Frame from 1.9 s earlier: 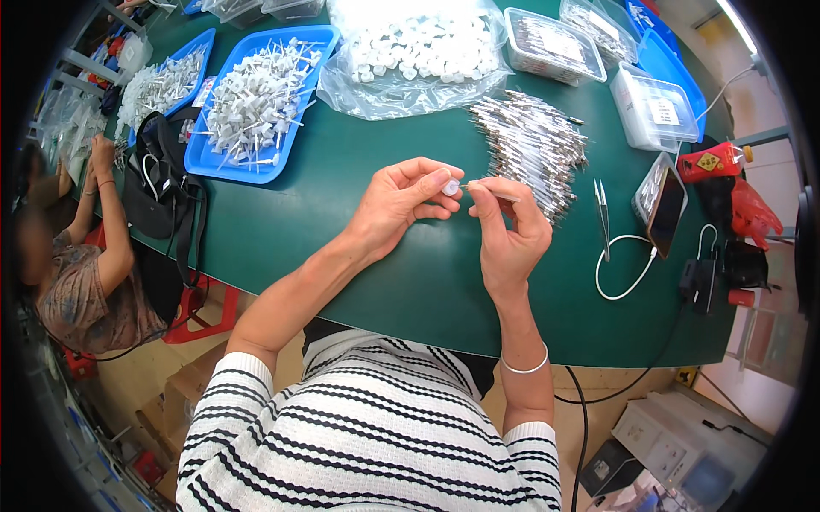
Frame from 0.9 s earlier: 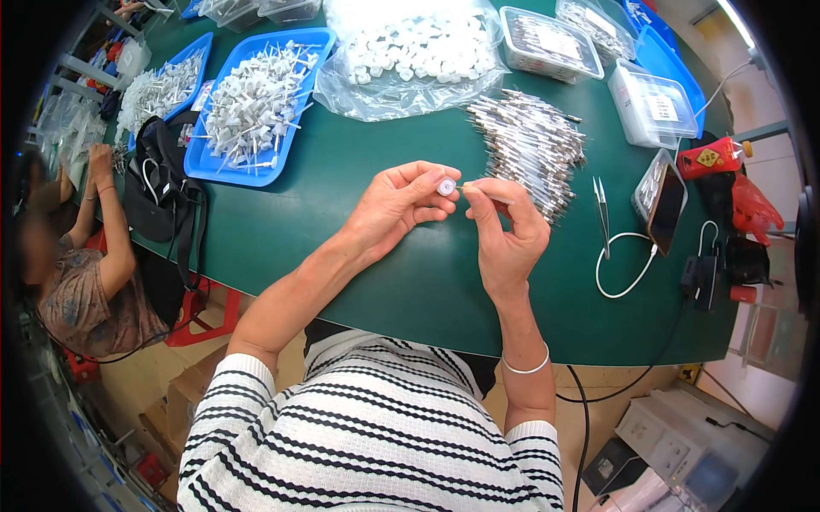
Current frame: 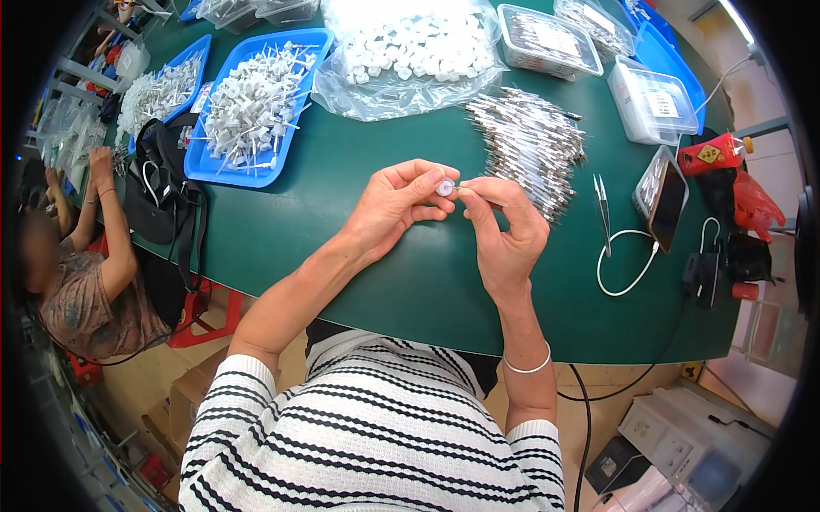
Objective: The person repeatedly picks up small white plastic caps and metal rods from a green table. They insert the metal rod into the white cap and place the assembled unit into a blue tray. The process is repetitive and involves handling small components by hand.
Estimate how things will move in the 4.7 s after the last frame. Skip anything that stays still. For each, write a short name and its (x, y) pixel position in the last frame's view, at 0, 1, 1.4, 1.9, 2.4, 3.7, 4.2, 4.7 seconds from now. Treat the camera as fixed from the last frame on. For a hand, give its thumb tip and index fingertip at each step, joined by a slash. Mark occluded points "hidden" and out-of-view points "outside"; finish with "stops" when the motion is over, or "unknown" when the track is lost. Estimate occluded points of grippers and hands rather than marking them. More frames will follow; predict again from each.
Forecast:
small white plastic cap: (445, 187) (445, 190) (445, 191) (443, 189) (451, 200) (439, 210) stops
thin metal rod with white sleeve: (465, 188) (464, 191) (464, 191) (463, 190) (497, 181) (480, 191) (485, 189) (496, 186)
left hand: (435, 170)/(452, 176) (437, 172)/(453, 179) (437, 171)/(453, 181) (435, 170)/(453, 182) (444, 179)/(457, 187) (446, 196)/(448, 202) stops
right hand: (464, 194)/(473, 188) (465, 192)/(474, 190) (465, 191)/(474, 189) (466, 193)/(476, 187) (491, 182)/(489, 171) (477, 191)/(472, 187) (481, 188)/(476, 182) (494, 183)/(488, 180)

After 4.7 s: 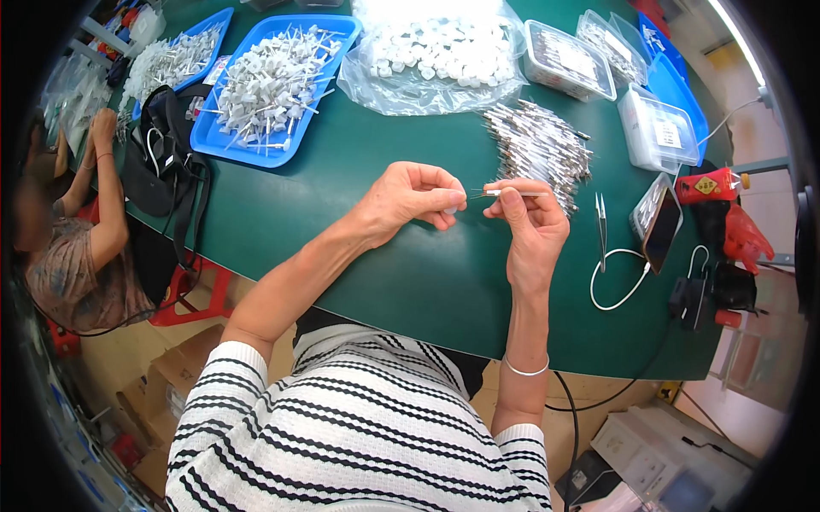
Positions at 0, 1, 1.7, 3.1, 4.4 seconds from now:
small white plastic cap: (451, 209) (468, 193) stops
left hand: (460, 194)/(461, 200) (459, 186)/(473, 181) stops
right hand: (509, 190)/(503, 186) (495, 194)/(501, 191) (486, 196)/(499, 194) stops

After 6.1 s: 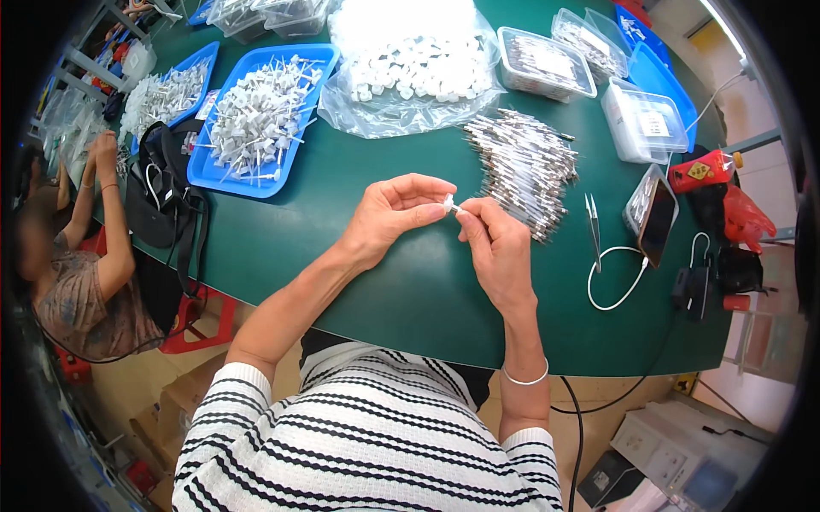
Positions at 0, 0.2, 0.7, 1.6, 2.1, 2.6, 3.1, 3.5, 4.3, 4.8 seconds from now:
small white plastic cap: (448, 204) (447, 206) (448, 206) (457, 207) (450, 215) (435, 218) hidden hidden hidden hidden
thin metal rod with white sleeve: hidden hidden hidden hidden hidden hidden hidden hidden (520, 230) (467, 197)
left hand: (440, 210)/(447, 190) (440, 212)/(444, 198) (440, 215)/(445, 201) (436, 217)/(445, 203) (443, 206)/(444, 206) (425, 204)/(430, 210) (244, 60)/(242, 57) (352, 90)/(355, 80) (405, 92)/(401, 81) (432, 212)/(441, 184)
right hand: (461, 214)/(465, 216) (459, 214)/(464, 216) (459, 216)/(458, 221) (461, 215)/(463, 206) (453, 222)/(459, 211) (438, 232)/(443, 215) (457, 506)/outside (491, 342)/(479, 332) (536, 242)/(539, 239) (478, 214)/(472, 201)

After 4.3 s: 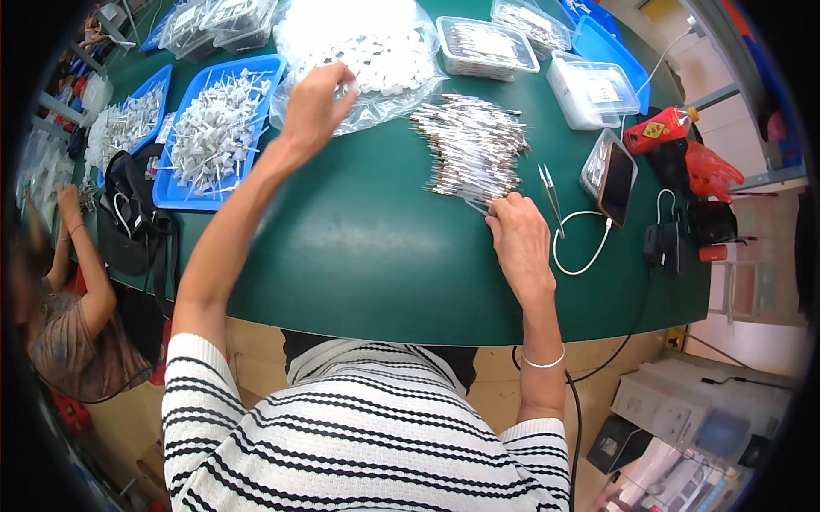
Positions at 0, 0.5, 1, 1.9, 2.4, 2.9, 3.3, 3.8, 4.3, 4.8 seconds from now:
small white plastic cap: hidden (386, 190) (382, 193) (396, 194) (399, 197) (400, 199) stops
thin metal rod with white sleeve: (479, 209) (420, 182) (427, 183) (444, 185) (439, 188) (439, 190) (436, 192) (433, 195) stops
left hand: (353, 90)/(348, 80) (388, 201)/(394, 173) (382, 203)/(386, 186) (390, 198)/(399, 182) (388, 196)/(401, 186) stops
right hand: (496, 219)/(499, 215) (432, 196)/(426, 184) (423, 191)/(426, 183) (437, 185)/(439, 181) (425, 191)/(431, 184) (419, 193)/(427, 189) (416, 195)/(423, 193) (411, 198)/(420, 194) stops

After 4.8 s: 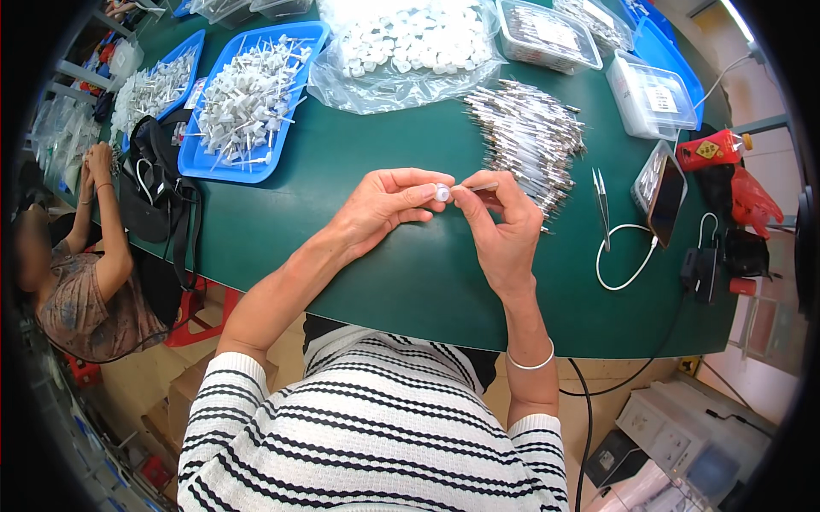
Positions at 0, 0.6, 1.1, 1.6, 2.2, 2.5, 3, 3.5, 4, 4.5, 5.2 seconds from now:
thin metal rod with white sleeve: (478, 188) (479, 189) (477, 190) (475, 192) (470, 193) (459, 194) (455, 202) hidden hidden hidden hidden
left hand: (431, 187)/(447, 181) (432, 188)/(447, 182) (433, 190)/(448, 184) (432, 189)/(446, 186) (427, 184)/(438, 166) (434, 198)/(443, 172) (432, 206)/(441, 191) (435, 210)/(442, 191) (440, 216)/(442, 173) (428, 188)/(436, 190) (209, 91)/(201, 79)
right hand: (457, 191)/(467, 187) (459, 191)/(467, 186) (459, 192)/(467, 187) (456, 193)/(461, 188) (467, 193)/(470, 183) (458, 198)/(460, 199) (453, 203)/(456, 212) (453, 200)/(445, 207) (453, 203)/(454, 193) (441, 211)/(444, 201) (549, 229)/(551, 224)

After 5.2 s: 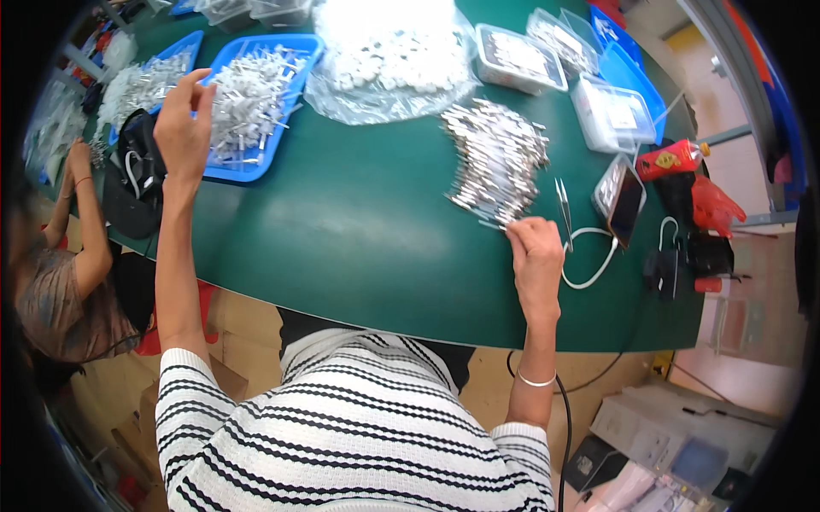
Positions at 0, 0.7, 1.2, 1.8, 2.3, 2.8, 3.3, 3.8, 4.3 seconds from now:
thin metal rod with white sleeve: (497, 227) (550, 208) hidden hidden hidden (475, 171) (469, 173) (461, 175) (470, 178)
left hand: (214, 88)/(208, 75) (405, 87)/(406, 84) (413, 76)/(409, 74) (434, 159)/(442, 164) (420, 163)/(434, 157) (419, 174)/(433, 166) stops
right hand: (516, 232)/(518, 227) (523, 231)/(526, 218) (482, 176)/(488, 171) (466, 156)/(446, 151) (467, 161)/(463, 151) (465, 174)/(467, 163) (466, 178)/(464, 165) (457, 182)/(453, 167) (457, 183)/(462, 172)

